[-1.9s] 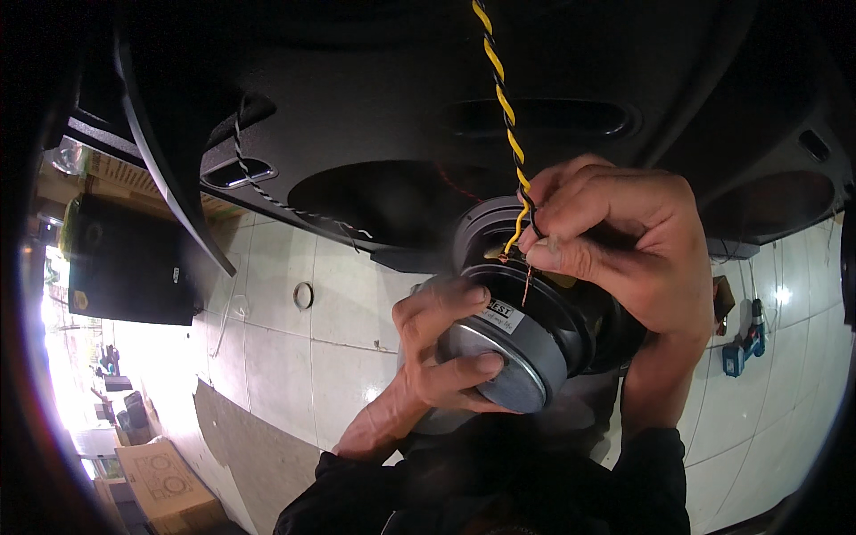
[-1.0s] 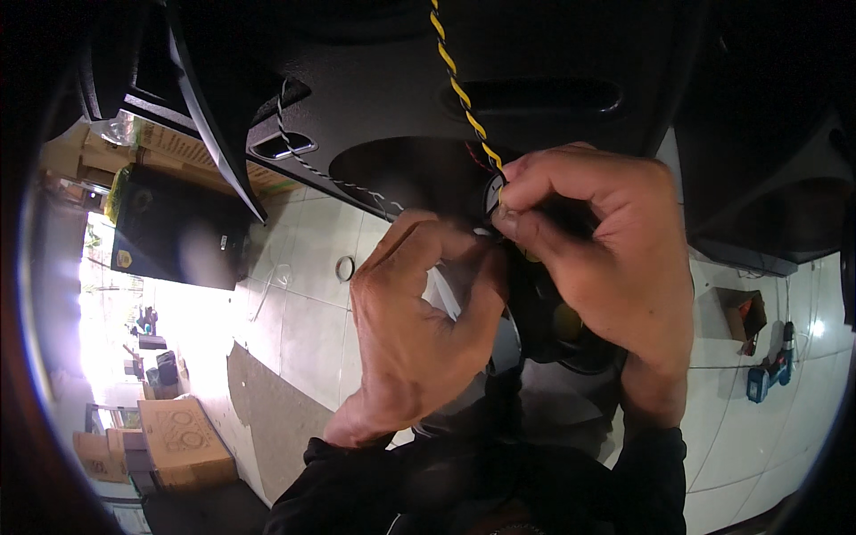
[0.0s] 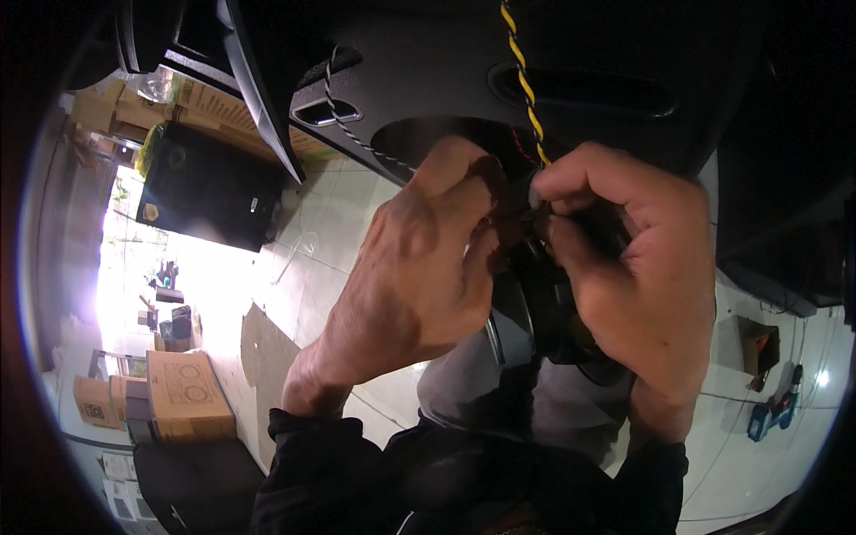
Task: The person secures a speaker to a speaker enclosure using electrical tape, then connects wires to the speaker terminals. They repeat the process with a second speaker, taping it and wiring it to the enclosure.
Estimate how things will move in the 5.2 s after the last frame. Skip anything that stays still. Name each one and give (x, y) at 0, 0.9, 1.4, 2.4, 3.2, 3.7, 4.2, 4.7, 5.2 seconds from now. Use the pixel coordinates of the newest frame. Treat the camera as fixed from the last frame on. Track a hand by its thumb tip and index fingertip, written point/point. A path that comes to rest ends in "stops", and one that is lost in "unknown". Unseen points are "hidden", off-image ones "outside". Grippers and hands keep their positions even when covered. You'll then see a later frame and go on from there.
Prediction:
small round speaker with yellow cone: (542, 301) (526, 307) (526, 298) (523, 284) (542, 277) (557, 231) (584, 201) (554, 181) (554, 181)
yellow and black twisted wire: (528, 96) (526, 108) (529, 110) (535, 105) (538, 88) (516, 21) stops
left hand: (473, 235)/(481, 212) (474, 265)/(481, 238) (460, 256)/(478, 239) (498, 225)/(494, 203) (508, 302)/(500, 209) (583, 320)/(519, 217) (605, 268)/(538, 197) (526, 299)/(501, 210) (336, 212)/(330, 199)
right hand: (569, 224)/(543, 200) (560, 223)/(546, 202) (564, 218)/(543, 196) (568, 213)/(562, 193) (575, 219)/(578, 197) (598, 215)/(600, 197) (677, 319)/(694, 284) outside (405, 450)/(403, 419)

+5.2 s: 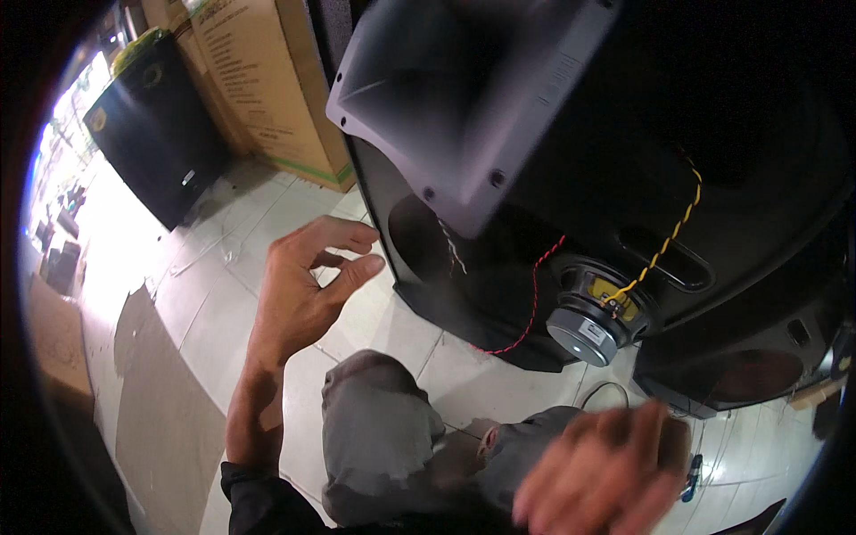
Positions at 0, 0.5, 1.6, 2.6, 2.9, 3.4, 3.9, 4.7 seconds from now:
black horn tweeter with silver magnet: (461, 80) (509, 84) (474, 160) (414, 118) (428, 65) (436, 36) (450, 3) (454, 52)
left hand: (374, 256)/(365, 236) (454, 19)/outside (247, 25)/outside (316, 27)/(352, 15) outside (347, 10)/outside (365, 35)/(338, 1) (345, 41)/(340, 20)
right hand: (615, 509)/(597, 492) (472, 202)/(545, 138) (406, 246)/(646, 159) (333, 180)/(493, 76) (402, 114)/(642, 89) (423, 44)/(604, 5) outside/(668, 20) (416, 146)/(625, 127)

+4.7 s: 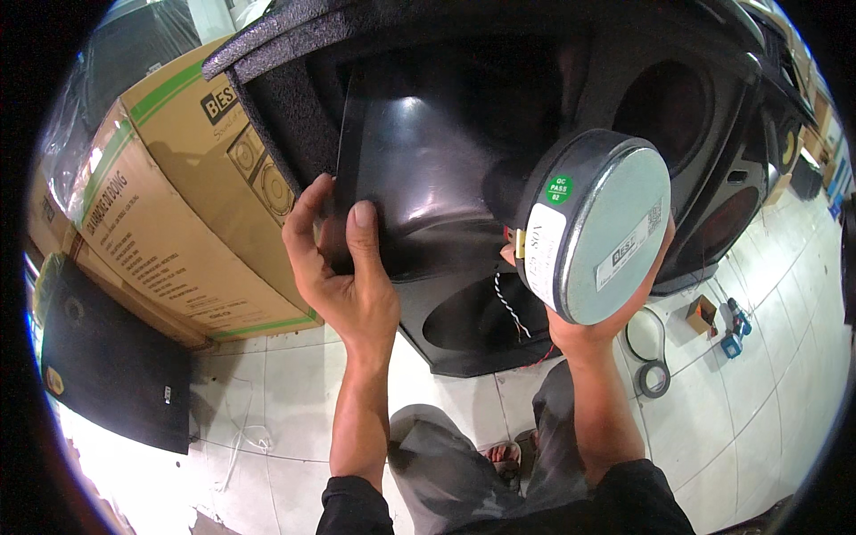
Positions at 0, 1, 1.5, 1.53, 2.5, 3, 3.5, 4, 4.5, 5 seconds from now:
black horn tweeter with silver magnet: (515, 194) (456, 197) (383, 225) (377, 229) (411, 225) (421, 202) stops
white and black twisted wire: (508, 305) (511, 314) (545, 287) (552, 282) (620, 275) (552, 282) (544, 284) (525, 329) (523, 330) (521, 310)
left hand: (357, 208)/(324, 184) (326, 229)/(295, 198) (348, 280)/(326, 264) (350, 283)/(334, 268) (458, 277)/(432, 252) (547, 316)/(533, 292) (338, 375)/(343, 331) (477, 336)/(467, 334) (473, 364)/(474, 346) (497, 365)/(509, 359)
right hand: (540, 281)/(623, 187) (492, 325)/(500, 295) (577, 314)/(571, 297) (588, 312)/(583, 293) (657, 277)/(638, 275) (555, 332)/(551, 325) (540, 350)/(539, 339) (530, 351)/(530, 341) (526, 348)/(525, 337) (529, 372)/(529, 375)

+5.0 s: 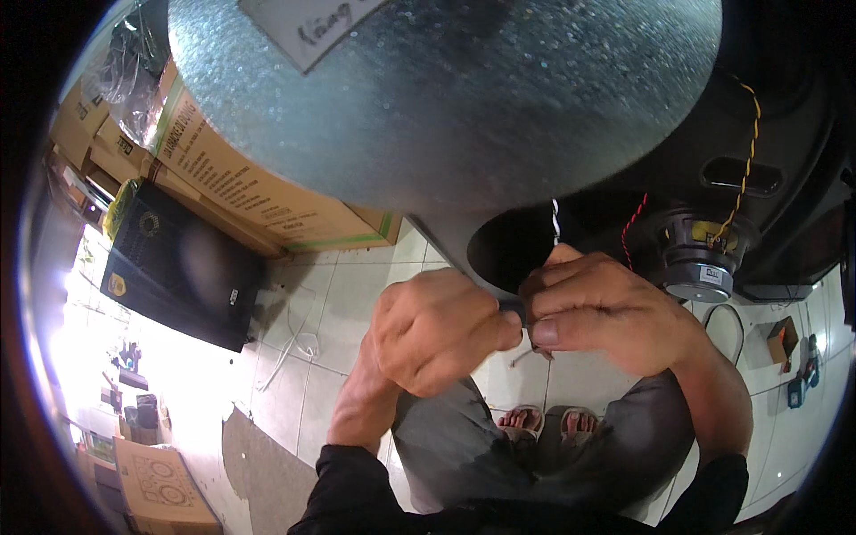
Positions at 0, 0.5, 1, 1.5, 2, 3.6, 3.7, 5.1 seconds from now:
white and black twisted wire: (551, 247) (538, 307) (542, 308) (542, 300) (543, 299) (553, 283) (553, 284) (572, 239)
left hand: (505, 314)/(510, 308) (513, 313)/(507, 303) (526, 321)/(509, 298) (510, 307)/(505, 294) (509, 299)/(509, 290) (526, 306)/(517, 286) (525, 306)/(517, 288) (524, 286)/(516, 249)
right hand: (531, 336)/(539, 341) (556, 335)/(569, 324) (562, 323)/(573, 321) (561, 309)/(570, 301) (556, 304)/(568, 301) (552, 289)/(575, 282) (554, 288)/(577, 281) (570, 258)/(577, 267)

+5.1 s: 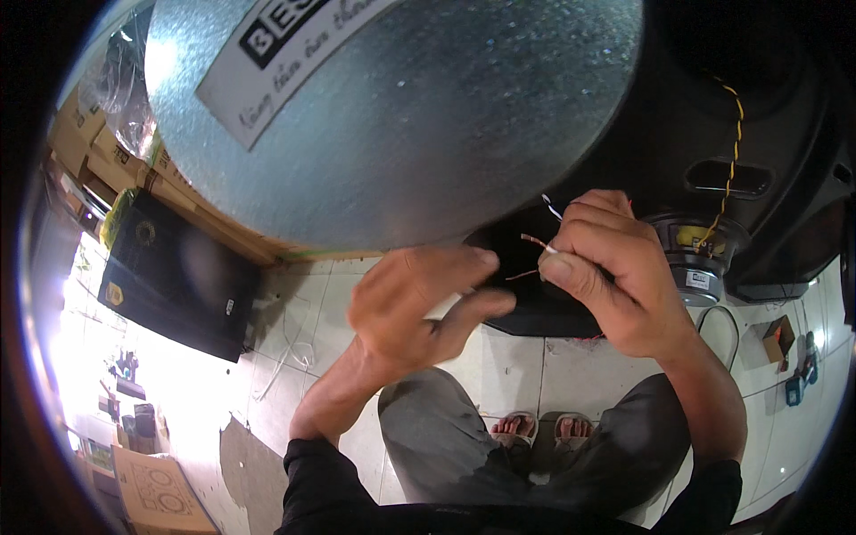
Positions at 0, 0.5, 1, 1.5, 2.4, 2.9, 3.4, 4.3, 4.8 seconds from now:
white and black twisted wire: (550, 250) (513, 258) (489, 254) (542, 143) (614, 29) (567, 30) (542, 39) (580, 285) (550, 275)
left hand: (502, 297)/(493, 261) (462, 279)/(460, 263) (467, 278)/(459, 277) (376, 418)/(329, 482) (503, 212)/outside (512, 271)/(484, 236) (427, 164)/(428, 97) (523, 280)/(517, 278) (444, 249)/(444, 254)
right hand: (547, 269)/(556, 277) (512, 287)/(533, 290) (510, 281)/(510, 276) (548, 155)/(516, 159) (635, 82)/(616, 51) (563, 48)/outside (546, 59)/(541, 10) (568, 298)/(567, 238) (572, 286)/(581, 260)

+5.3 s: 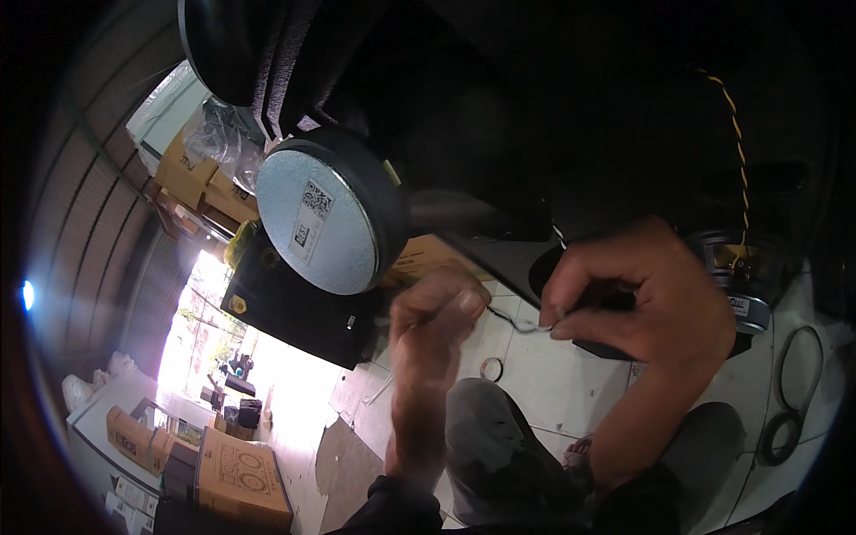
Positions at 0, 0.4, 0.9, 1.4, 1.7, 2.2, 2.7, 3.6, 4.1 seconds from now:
white and black twisted wire: (540, 328) (542, 268) (548, 289) (550, 306) (555, 212) (566, 182) (519, 144) (573, 192) (597, 254)
left hand: (472, 299)/(475, 299) (489, 306)/(486, 311) (466, 283)/(473, 280) (455, 279)/(455, 276) (461, 295)/(461, 287) (439, 235)/(465, 212) (413, 222)/(422, 174) (423, 256)/(462, 232) (492, 282)/(499, 289)
right hand: (554, 330)/(561, 315) (569, 271)/(569, 255) (552, 306)/(544, 278) (547, 339)/(531, 275) (539, 285)/(543, 200) (494, 231)/(532, 162) (471, 169)/(485, 84) (518, 221)/(524, 144) (539, 264)/(544, 221)

